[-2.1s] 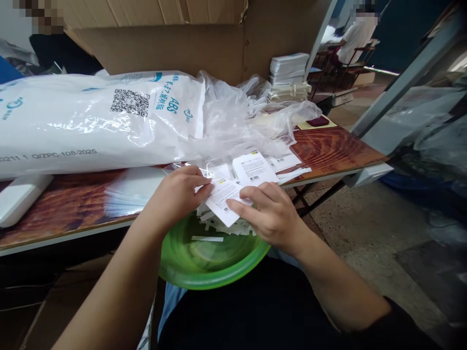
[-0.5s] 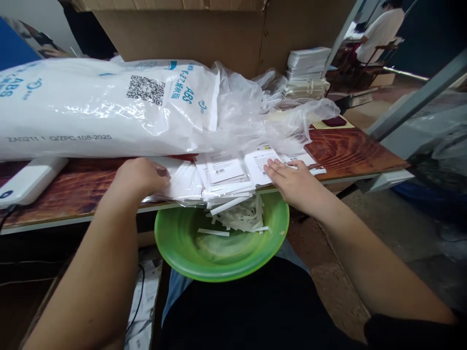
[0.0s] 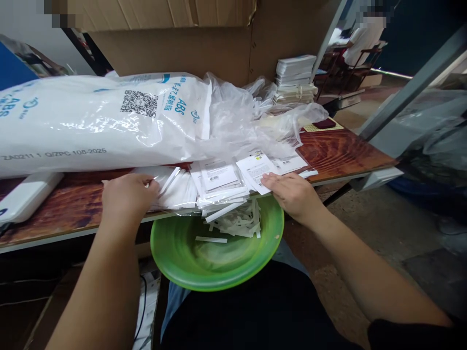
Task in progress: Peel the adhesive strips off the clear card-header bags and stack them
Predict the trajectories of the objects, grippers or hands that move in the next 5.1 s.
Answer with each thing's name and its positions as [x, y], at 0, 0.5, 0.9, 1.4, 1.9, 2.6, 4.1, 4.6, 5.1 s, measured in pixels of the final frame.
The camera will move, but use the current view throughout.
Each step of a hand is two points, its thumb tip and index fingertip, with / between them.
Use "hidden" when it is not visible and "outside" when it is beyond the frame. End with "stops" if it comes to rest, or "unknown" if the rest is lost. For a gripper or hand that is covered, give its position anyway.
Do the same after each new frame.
white printed card: [258, 173] [235, 211] [231, 201] [218, 198] [216, 178] [216, 178] hidden hidden hidden
clear plastic bag: [155, 185] [206, 189] [216, 182] [214, 181] [215, 177] [215, 177] hidden hidden hidden
white printed card: hidden [257, 171] [257, 171] [257, 171] [257, 171] [258, 170] [226, 196] [226, 201] [219, 187]
clear plastic bag: hidden hidden hidden hidden [152, 187] [149, 185] [209, 179] [217, 181] [217, 181]
left hand: [159, 183]/[154, 185] [212, 189]/[216, 185] [218, 191]/[221, 188] [214, 190]/[223, 187] [163, 182]/[163, 178] [156, 183]/[155, 185] [214, 185]/[215, 183] [210, 190]/[210, 189] [219, 186]/[224, 186]
right hand: [274, 186]/[261, 181] [269, 224]/[250, 214] [242, 216]/[230, 205] [225, 194]/[221, 200] [236, 191]/[239, 171] [265, 187]/[255, 179] [244, 213]/[228, 202] [234, 224]/[221, 209] [224, 189]/[222, 190]

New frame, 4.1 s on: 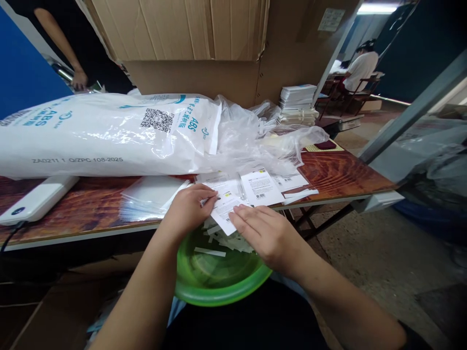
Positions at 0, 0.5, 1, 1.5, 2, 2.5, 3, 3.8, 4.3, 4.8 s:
white printed card: [231, 210] [230, 215] [224, 201] [222, 191] [222, 191] [222, 191] hidden hidden hidden hidden
white printed card: [261, 188] [261, 188] [261, 188] [261, 188] [258, 189] [259, 190] [256, 200] [231, 200] [226, 194] [221, 192]
clear plastic bag: hidden hidden hidden hidden [160, 194] [211, 202] [227, 207] [223, 195] [223, 194] [220, 191]
left hand: [219, 198]/[220, 196] [215, 202]/[215, 202] [224, 200]/[229, 200] [173, 192]/[172, 186] [165, 192]/[162, 193] [213, 192]/[211, 193] [224, 199]/[224, 202] [228, 198]/[231, 198] [219, 195]/[223, 188] [164, 198]/[162, 196]
right hand: [247, 228]/[232, 216] [236, 239]/[225, 222] [228, 203]/[226, 203] [242, 207]/[244, 185] [273, 202]/[262, 193] [273, 202]/[260, 194] [281, 200]/[270, 192] [241, 216]/[226, 206] [228, 196]/[230, 188] [273, 201]/[261, 190]

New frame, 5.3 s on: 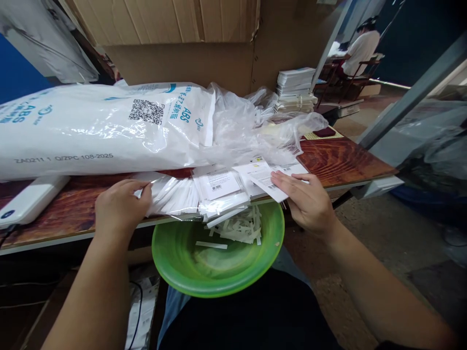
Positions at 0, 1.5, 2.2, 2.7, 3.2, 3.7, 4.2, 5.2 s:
white printed card: [270, 182] [234, 217] [225, 192] [222, 182] [222, 182] [222, 182] hidden hidden
clear plastic bag: [150, 190] [216, 191] [222, 186] [221, 181] [221, 181] [221, 181] hidden hidden
white printed card: hidden [261, 173] [261, 173] [261, 173] [256, 179] [264, 174] [245, 201] [224, 193]
clear plastic bag: hidden hidden hidden hidden [160, 189] [187, 189] [214, 185] [222, 187]
left hand: [154, 184]/[153, 183] [212, 189]/[215, 187] [226, 188]/[229, 187] [183, 181]/[184, 172] [160, 191]/[157, 190] [191, 188]/[193, 184] [223, 190]/[225, 189] [225, 186]/[228, 183]
right hand: [284, 196]/[270, 182] [260, 227]/[245, 220] [237, 197]/[232, 198] [238, 188]/[241, 175] [273, 193]/[258, 182] [282, 189]/[271, 178] [274, 207]/[258, 202] [227, 183]/[230, 185]

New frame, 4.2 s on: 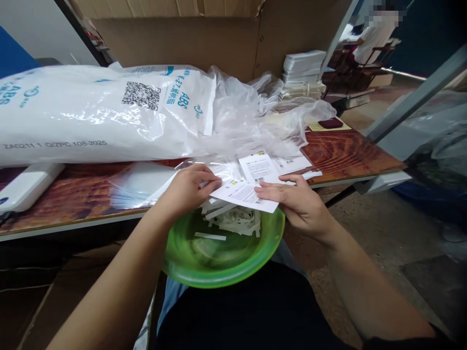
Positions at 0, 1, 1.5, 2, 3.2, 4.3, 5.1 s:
white printed card: [244, 194] [223, 186] [220, 174] [220, 174] hidden hidden hidden
white printed card: [258, 169] [258, 169] [258, 169] [260, 169] [229, 194] [224, 174] [224, 174]
clear plastic bag: hidden hidden [158, 183] hidden [221, 176] stops
clear plastic bag: hidden hidden hidden hidden hidden [160, 179] [215, 184]
left hand: [221, 183]/[223, 182] [223, 179]/[227, 175] [160, 186]/[154, 183] unknown
right hand: [274, 202]/[257, 196] [226, 175]/[229, 177] [269, 186]/[258, 174] [272, 184]/[261, 175] [241, 202]/[229, 196] [272, 183]/[261, 173] [287, 179]/[273, 169]

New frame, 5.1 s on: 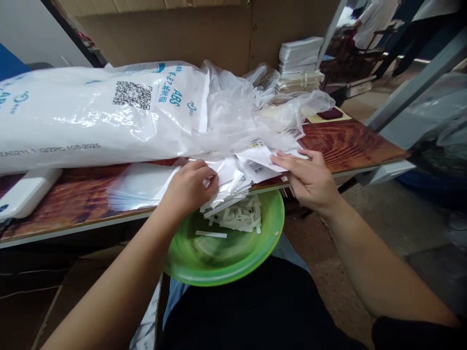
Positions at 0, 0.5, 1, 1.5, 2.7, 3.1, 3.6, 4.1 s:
white printed card: [263, 158] [239, 192] [223, 179] [219, 172] [219, 172] hidden hidden hidden
clear plastic bag: [212, 182] [213, 176] [220, 173] [218, 171] [218, 171] hidden hidden hidden
white printed card: hidden [259, 160] [259, 160] [259, 160] [277, 188] [236, 195] [228, 192] [225, 189]
clear plastic bag: hidden hidden hidden [162, 184] [188, 177] [204, 177] [208, 174] [213, 174]
left hand: [217, 177]/[217, 177] [217, 181]/[221, 183] [221, 176]/[225, 178] [174, 171]/[173, 163] [184, 179]/[183, 179] [207, 185]/[210, 182] [208, 185]/[210, 185] [212, 189]/[216, 188]
right hand: [285, 174]/[270, 164] [271, 194]/[252, 194] [231, 182]/[225, 184] [243, 182]/[243, 162] [280, 195]/[275, 178] [267, 201]/[250, 199] [241, 206]/[230, 199] [238, 200]/[224, 192]

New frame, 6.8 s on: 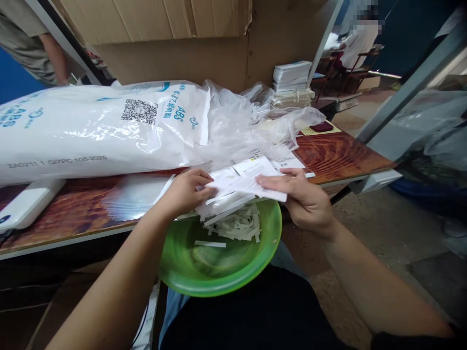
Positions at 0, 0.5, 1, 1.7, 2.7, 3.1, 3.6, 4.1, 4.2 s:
white printed card: [248, 185] [229, 190] [221, 183] [216, 182] [216, 182] hidden hidden hidden hidden
white printed card: [255, 166] [255, 166] [255, 166] [253, 174] [268, 167] [242, 196] [226, 187] [214, 182] [214, 182]
clear plastic bag: hidden hidden hidden [158, 192] [211, 192] [219, 184] [222, 184] [213, 181] [213, 181]
left hand: [218, 189]/[217, 188] [218, 187]/[220, 188] [217, 183]/[220, 179] [167, 188]/[162, 184] [220, 186]/[221, 186] [221, 187]/[222, 186] [223, 186]/[227, 183] [180, 182]/[179, 173] [163, 192]/[157, 187]
right hand: [277, 193]/[263, 185] [247, 198]/[231, 197] [229, 183]/[227, 187] [266, 195]/[257, 179] [289, 179]/[280, 168] [270, 201]/[252, 197] [234, 189]/[226, 190] [237, 190]/[242, 175] [259, 192]/[253, 175]

